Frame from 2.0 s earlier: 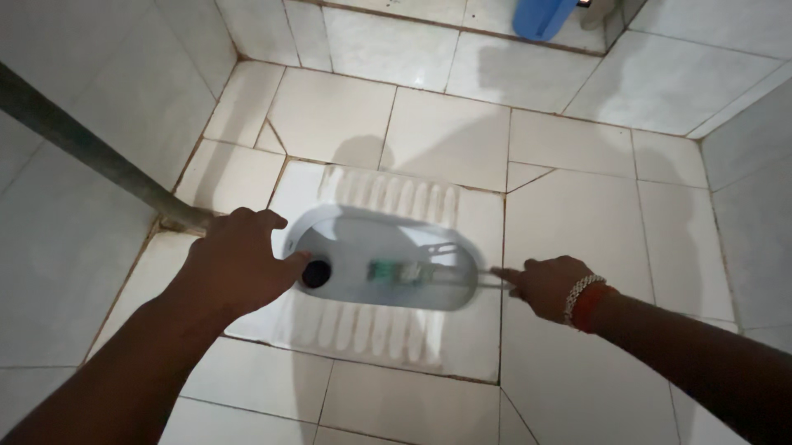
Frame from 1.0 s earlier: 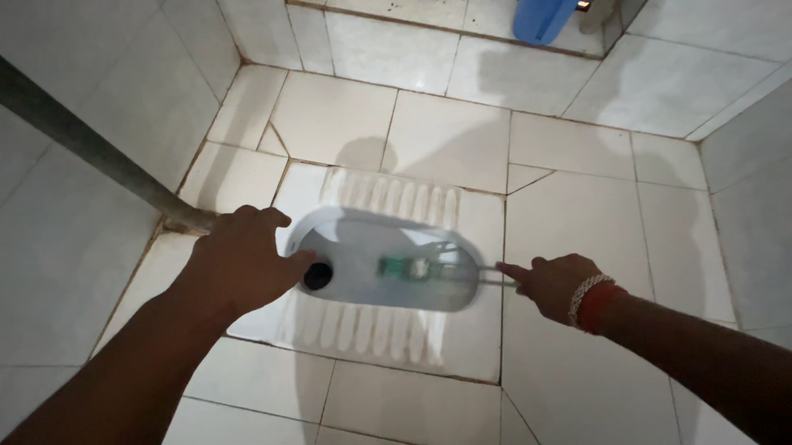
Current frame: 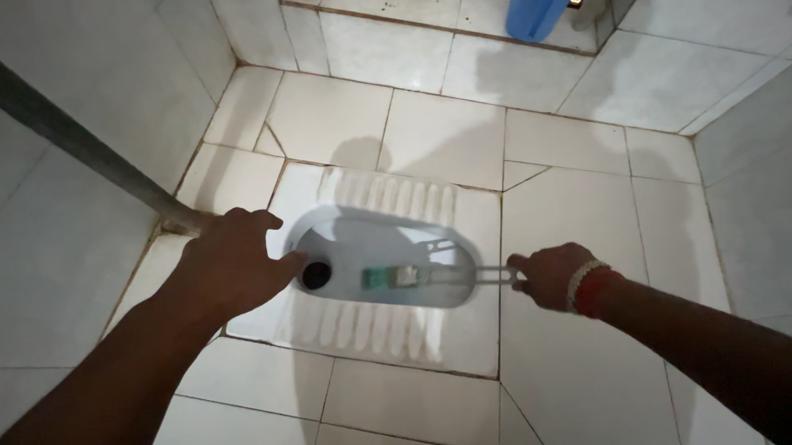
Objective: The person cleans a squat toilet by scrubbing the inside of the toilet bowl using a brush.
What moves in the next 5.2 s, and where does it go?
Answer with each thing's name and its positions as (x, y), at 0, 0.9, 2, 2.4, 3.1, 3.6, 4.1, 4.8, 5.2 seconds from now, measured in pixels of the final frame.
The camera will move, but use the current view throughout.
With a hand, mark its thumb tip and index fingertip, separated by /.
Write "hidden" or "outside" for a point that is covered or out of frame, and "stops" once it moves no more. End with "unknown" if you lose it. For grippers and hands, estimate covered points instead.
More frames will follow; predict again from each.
grey toilet brush with green bristles: (445, 276) (419, 284) (347, 293) (318, 278) (329, 269) (350, 284) (385, 304) (409, 300) (422, 280)
left hand: (302, 263)/(270, 229) (443, 294)/(442, 322) (332, 311)/(322, 325) (295, 292)/(288, 305) (309, 275)/(291, 288) (329, 303)/(325, 319) (365, 312)/(346, 315) (405, 316)/(415, 327) (454, 309)/(443, 305)
right hand: (521, 289)/(523, 276) (408, 348)/(415, 351) (563, 272)/(567, 239) (613, 313)/(612, 283) (662, 326)/(641, 257) (662, 356)/(639, 300) (629, 343)/(615, 293) (587, 333)/(572, 286) (618, 359)/(601, 316)

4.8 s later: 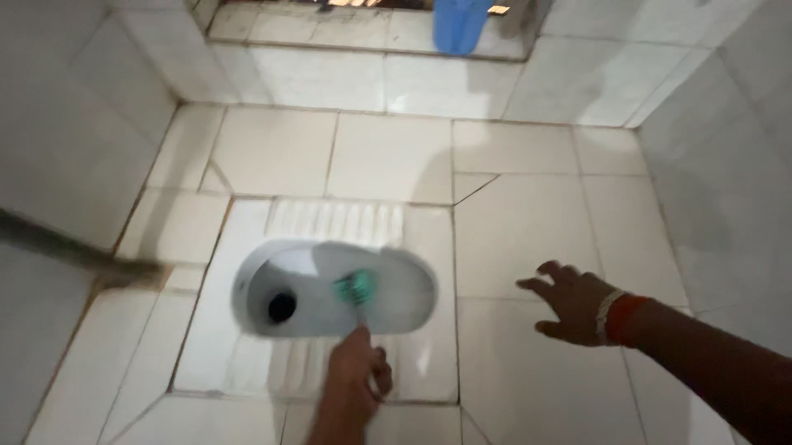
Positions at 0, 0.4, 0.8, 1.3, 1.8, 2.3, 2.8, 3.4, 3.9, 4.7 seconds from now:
grey toilet brush with green bristles: (361, 319) (376, 296) (339, 286) (350, 291) (390, 295) (454, 306) (450, 298) (446, 309) (447, 314) (398, 343)
left hand: (358, 336)/(369, 346) (408, 322)/(401, 318) (365, 304)/(371, 300) (387, 310)/(373, 308) (427, 312)/(412, 309) (516, 338)/(491, 320) (487, 330)/(502, 337) (494, 360)/(448, 334) (504, 363)/(473, 340) (381, 403)/(386, 371)
right hand: (535, 333)/(520, 286) (566, 356)/(550, 313) (569, 336)/(555, 297) (582, 337)/(570, 298) (582, 335)/(566, 288) (554, 326)/(524, 274) (589, 334)/(572, 275) (576, 330)/(556, 273) (581, 329)/(561, 273) (595, 329)/(576, 270)

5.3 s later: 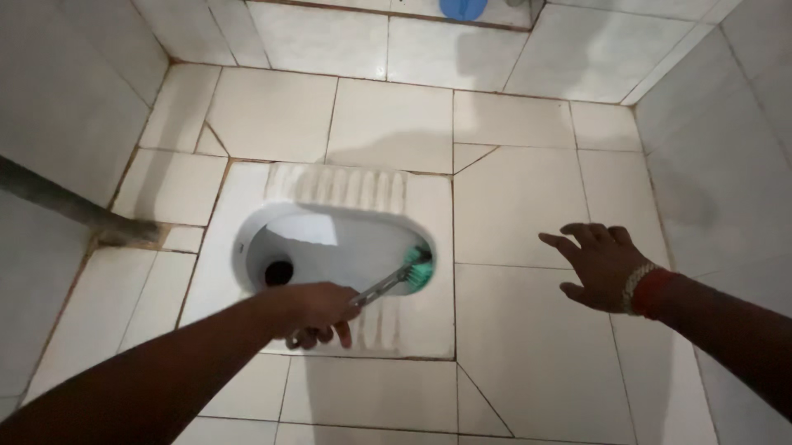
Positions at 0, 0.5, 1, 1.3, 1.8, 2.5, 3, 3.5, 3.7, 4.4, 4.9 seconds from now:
grey toilet brush with green bristles: (369, 294) (315, 275) (336, 300) (297, 265) (311, 279) (309, 275) (331, 281) (254, 273) (332, 277) (305, 283) (291, 277)
left hand: (356, 306)/(352, 319) (258, 292)/(276, 292) (301, 320)/(309, 320) (232, 275)/(240, 272) (247, 284)/(248, 281) (281, 278)/(267, 276) (300, 283)/(290, 288) (236, 270)/(211, 273) (302, 281)/(274, 288) (263, 287)/(246, 293) (263, 287)/(258, 290)
right hand: (567, 289)/(547, 233) (588, 315)/(566, 257) (583, 317)/(559, 261) (586, 322)/(561, 265) (584, 323)/(559, 268) stops

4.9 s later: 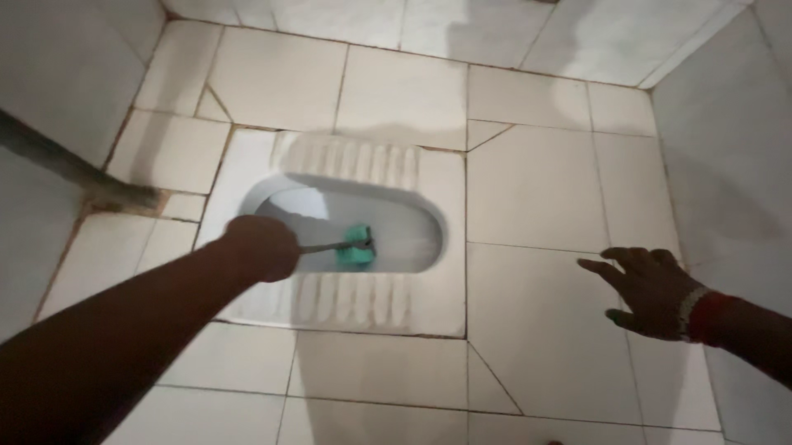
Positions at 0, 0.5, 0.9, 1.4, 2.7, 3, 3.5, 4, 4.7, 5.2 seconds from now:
grey toilet brush with green bristles: (312, 250) (370, 256) (342, 257) (332, 245) (361, 261) (335, 257) (351, 263) (350, 268) (356, 257) (336, 242)
left hand: (283, 258)/(277, 261) (338, 274)/(325, 262) (318, 278)/(299, 274) (304, 267)/(289, 261) (334, 287)/(314, 276) (312, 280)/(293, 266) (329, 287)/(328, 287) (313, 297)/(320, 294) (340, 277)/(316, 275) (319, 257)/(292, 258)

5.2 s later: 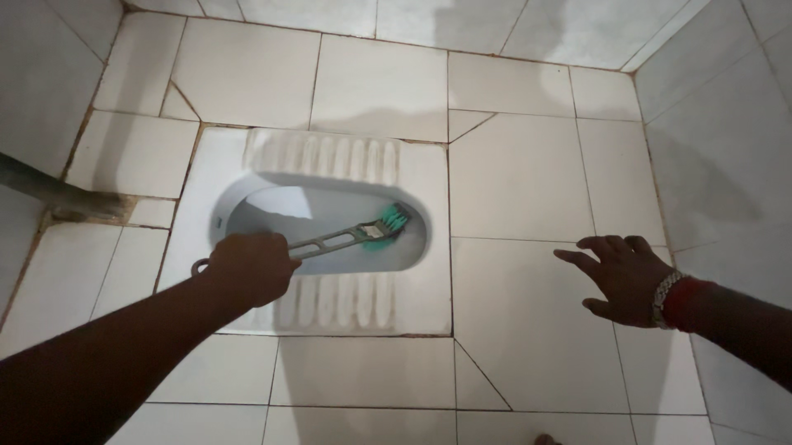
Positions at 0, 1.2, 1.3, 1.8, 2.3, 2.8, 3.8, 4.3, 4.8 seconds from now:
grey toilet brush with green bristles: (316, 247) (324, 255) (326, 255) (261, 262) (269, 262) (276, 258) (250, 235) (319, 237) (305, 235)
left hand: (298, 264)/(269, 266) (299, 257)/(257, 264) (302, 256)/(261, 261) (253, 262)/(213, 261) (245, 264)/(200, 271) (215, 266)/(242, 253) (212, 236)/(196, 233) (286, 241)/(277, 233) (261, 238)/(256, 233)

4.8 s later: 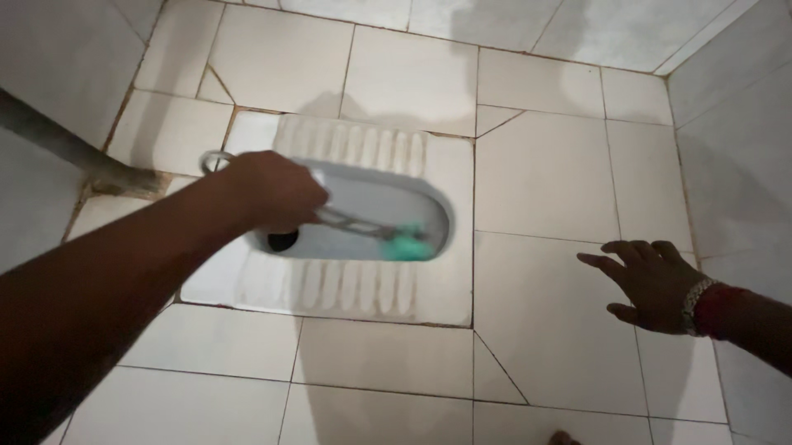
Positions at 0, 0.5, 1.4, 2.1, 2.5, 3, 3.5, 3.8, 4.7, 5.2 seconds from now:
grey toilet brush with green bristles: (334, 218) (280, 228) (318, 231) (353, 237) (329, 227) (302, 227) (305, 226) (342, 234) (316, 218) (328, 217)
left hand: (292, 218)/(287, 213) (252, 225)/(248, 218) (285, 226)/(282, 229) (307, 240)/(307, 239) (296, 223)/(289, 221) (267, 227)/(257, 221) (266, 221)/(264, 217) (291, 223)/(290, 223) (287, 219)/(285, 216) (293, 219)/(293, 219)

